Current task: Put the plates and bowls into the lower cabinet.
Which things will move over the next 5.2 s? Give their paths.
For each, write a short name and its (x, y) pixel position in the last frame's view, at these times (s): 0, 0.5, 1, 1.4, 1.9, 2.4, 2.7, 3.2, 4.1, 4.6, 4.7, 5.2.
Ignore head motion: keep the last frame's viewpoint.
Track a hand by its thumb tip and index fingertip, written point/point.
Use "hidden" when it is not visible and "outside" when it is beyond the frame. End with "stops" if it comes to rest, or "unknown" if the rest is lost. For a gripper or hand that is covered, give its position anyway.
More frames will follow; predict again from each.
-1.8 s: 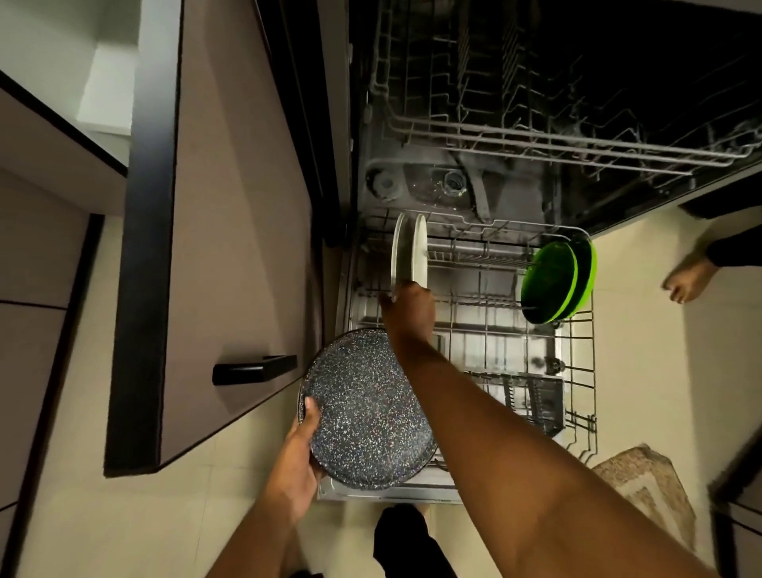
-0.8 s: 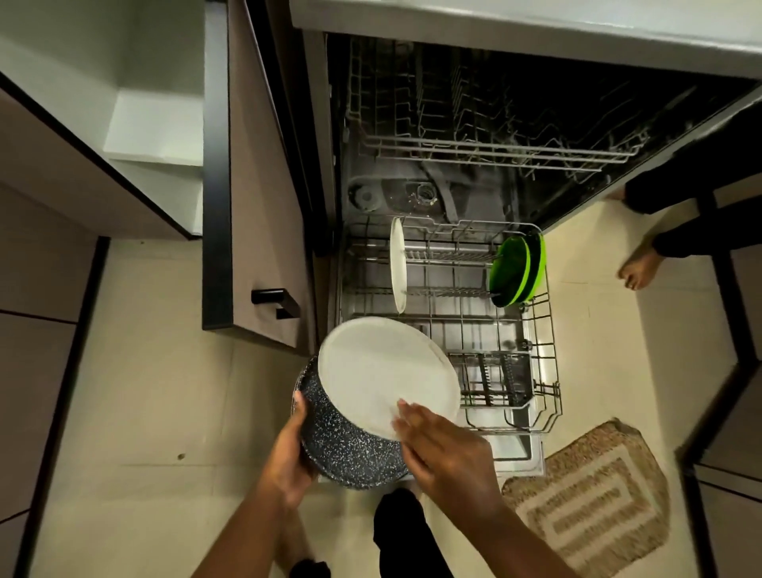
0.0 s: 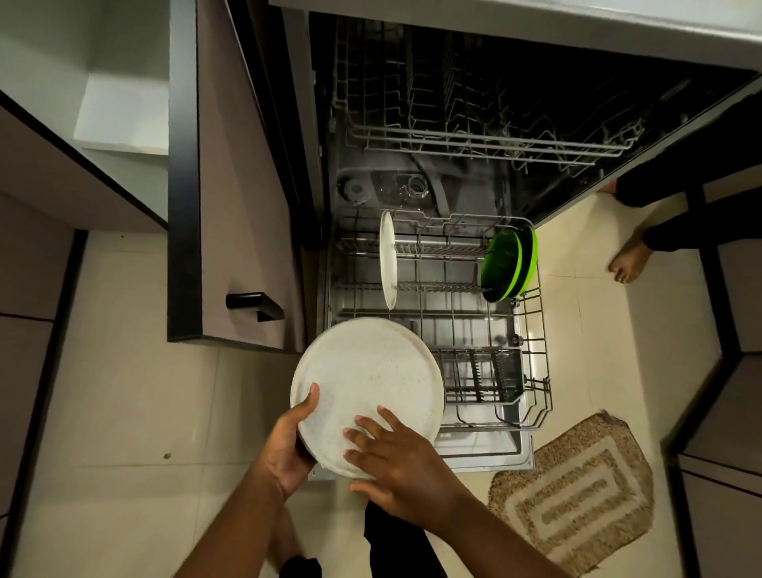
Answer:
white plate: (368, 396) (363, 372) (364, 369) (365, 382) (359, 427) hidden hidden hidden hidden hidden hidden hidden
white plate: (388, 259) (388, 255) (394, 247) (407, 284) (391, 385) (377, 408) (374, 412) (416, 400) (431, 340) (436, 336) (436, 335) (428, 348)
green leaf-pattern plate: (500, 266) (500, 266) (500, 266) (500, 266) (500, 266) (500, 266) (500, 266) (500, 266) (504, 263) (518, 268) (526, 268) (583, 285)
left hand: (320, 389)/(339, 393) (320, 365)/(335, 365) (322, 362)/(334, 366) (319, 374)/(336, 377) (288, 389)/(330, 394) (301, 414)/(334, 410) (308, 419)/(331, 413) (376, 383)/(396, 385) (419, 307)/(424, 318) (438, 301)/(426, 314) (435, 298)/(427, 311) (411, 320)/(423, 326)
right hand: (349, 482)/(347, 451) (388, 281)/(400, 268) (397, 274)/(393, 276) (431, 318)/(431, 300) (399, 478)/(393, 462) (352, 535)/(351, 513) (346, 537)/(352, 504) (502, 398)/(507, 382) (518, 265)/(518, 267) (543, 272)/(541, 272) (561, 267)/(559, 272) (664, 315)/(672, 298)

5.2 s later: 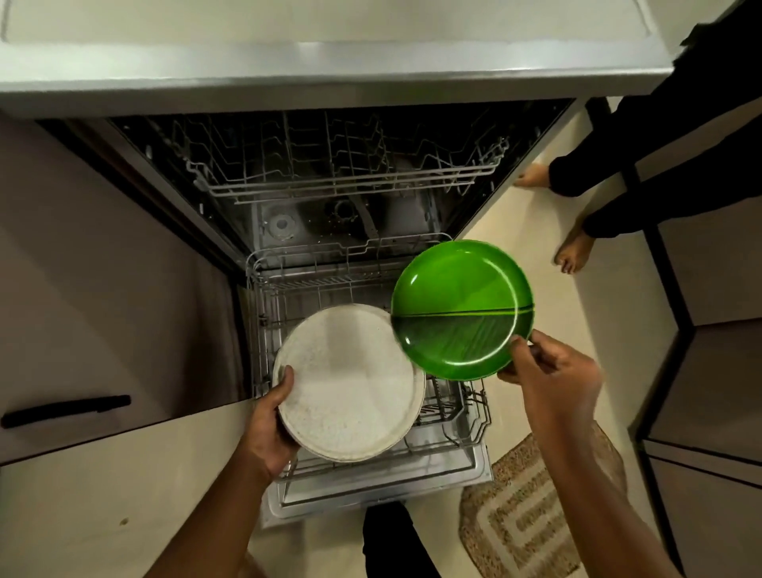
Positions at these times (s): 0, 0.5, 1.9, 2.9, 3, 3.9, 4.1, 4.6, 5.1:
white plate: (349, 383) (349, 403) (378, 338) (365, 363) (361, 373) (269, 516) (216, 574) outside outside
green leaf-pattern plate: (462, 310) (362, 387) (378, 334) (370, 356) (364, 364) hidden hidden hidden hidden
green leaf-pattern plate: (449, 272) (449, 272) (444, 276) (490, 285) (467, 312) (317, 464) (284, 503) outside outside
left hand: (295, 371)/(317, 371) (294, 390)/(317, 383) (329, 333)/(346, 329) (315, 356)/(334, 350) (308, 364)/(330, 360) (195, 497)/(235, 493) (126, 564)/(178, 554) outside outside
right hand: (517, 340)/(523, 322) (417, 407)/(410, 407) (439, 284)/(450, 284) (544, 309)/(548, 291) (525, 337)/(530, 320) (352, 485)/(371, 451) (302, 539)/(327, 495) outside outside

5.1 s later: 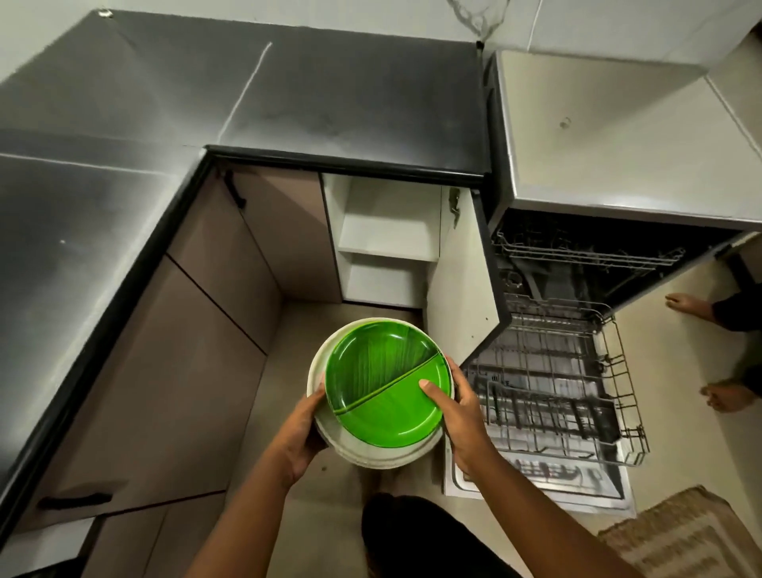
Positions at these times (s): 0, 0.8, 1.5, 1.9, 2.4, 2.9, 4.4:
white plate: (380, 394) (371, 293) (384, 250) (385, 238) (383, 233) (384, 215) (387, 212)
green leaf-pattern plate: (388, 384) (376, 284) (387, 240) (387, 225) (384, 222) (385, 206) (388, 201)
left hand: (328, 386)/(345, 391) (335, 297)/(339, 295) (358, 246)/(351, 253) (361, 233)/(356, 234) (369, 278)/(366, 251) (379, 264)/(371, 232) (319, 303)/(311, 262)
right hand: (420, 385)/(437, 356) (399, 295)/(413, 280) (409, 249)/(413, 248) (414, 236)/(420, 232) (382, 268)/(393, 246) (376, 253)/(395, 229) (353, 298)/(382, 265)

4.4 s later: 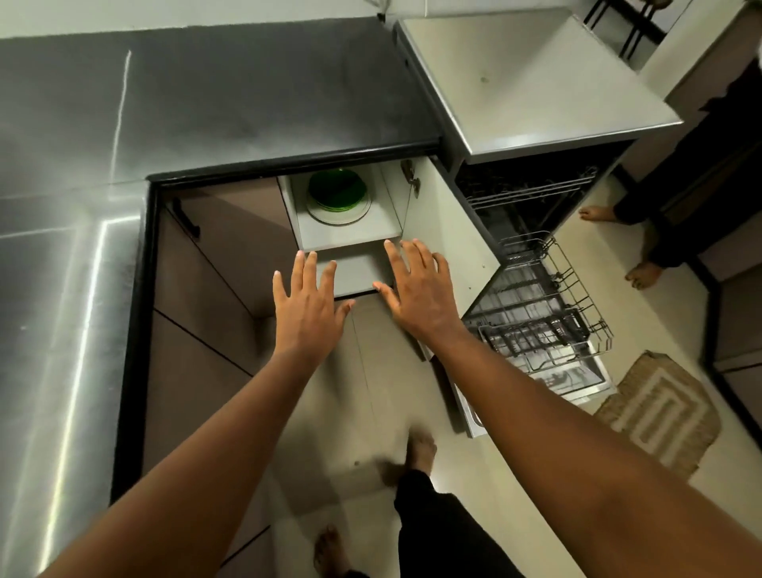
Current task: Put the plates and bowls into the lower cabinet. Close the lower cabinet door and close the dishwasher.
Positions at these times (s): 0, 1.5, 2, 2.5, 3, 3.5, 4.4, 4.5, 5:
brown cabinet door with black handle: (452, 244) (398, 250) (369, 243) (371, 231) (369, 219) (377, 226) (347, 237) stops
left hand: (352, 296)/(327, 260) (417, 268)/(409, 252) (344, 267)/(341, 259) (316, 245)/(310, 238) (292, 215)/(300, 210) (294, 212)/(294, 204) (348, 246)/(336, 234) (363, 253)/(351, 240) (494, 313)/(480, 292)
right hand: (380, 281)/(396, 243) (420, 270)/(417, 263) (345, 263)/(341, 261) (309, 237)/(313, 238) (290, 209)/(301, 219) (290, 204)/(299, 211) (364, 243)/(369, 228) (380, 249)/(385, 234) (516, 304)/(516, 288)

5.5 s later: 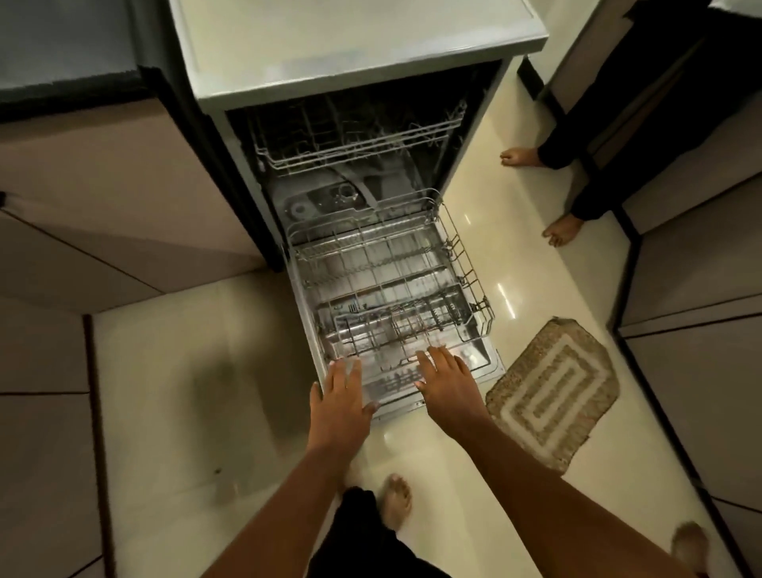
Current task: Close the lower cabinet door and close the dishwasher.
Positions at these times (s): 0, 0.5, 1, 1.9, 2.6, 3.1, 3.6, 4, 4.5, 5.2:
wire dishwasher rack with cutlery basket: (383, 280) (383, 280) (380, 276) (356, 222) (342, 188) stops
left hand: (378, 397)/(355, 355) (424, 387)/(408, 351) (443, 381)/(414, 346) (403, 298)/(380, 261) (374, 241)/(356, 202) (367, 225)/(361, 202) (389, 285)/(378, 263) (420, 393)/(401, 383) (403, 407)/(391, 423) (392, 404)/(390, 404)
right hand: (418, 379)/(421, 348) (442, 379)/(430, 346) (442, 386)/(434, 338) (398, 298)/(399, 251) (375, 235)/(373, 192) (384, 209)/(377, 188) (414, 263)/(412, 245) (468, 356)/(470, 348) (453, 385)/(453, 396) (460, 371)/(455, 378)

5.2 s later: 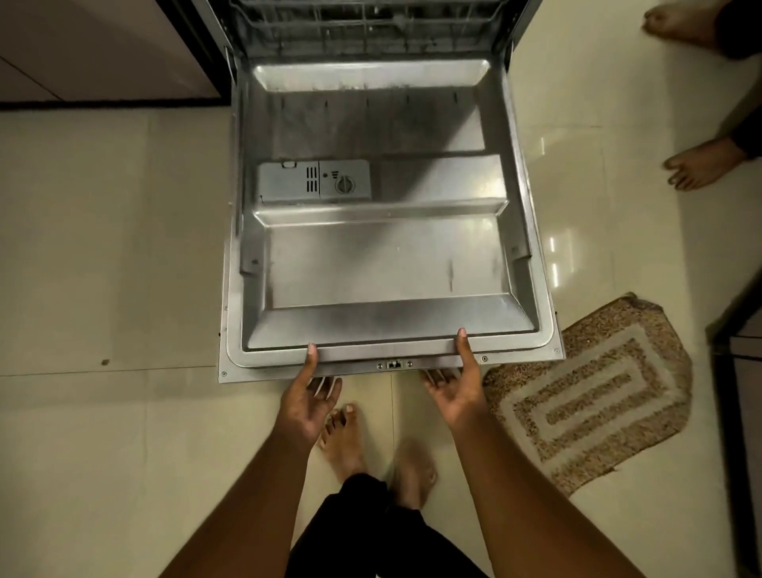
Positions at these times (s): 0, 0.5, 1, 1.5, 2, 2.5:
stainless steel dishwasher door: (381, 214) (388, 142) outside outside outside outside
left hand: (319, 352)/(324, 349) (242, 299)/(256, 297) outside unknown
right hand: (453, 334)/(444, 340) (534, 269)/(526, 275) outside unknown

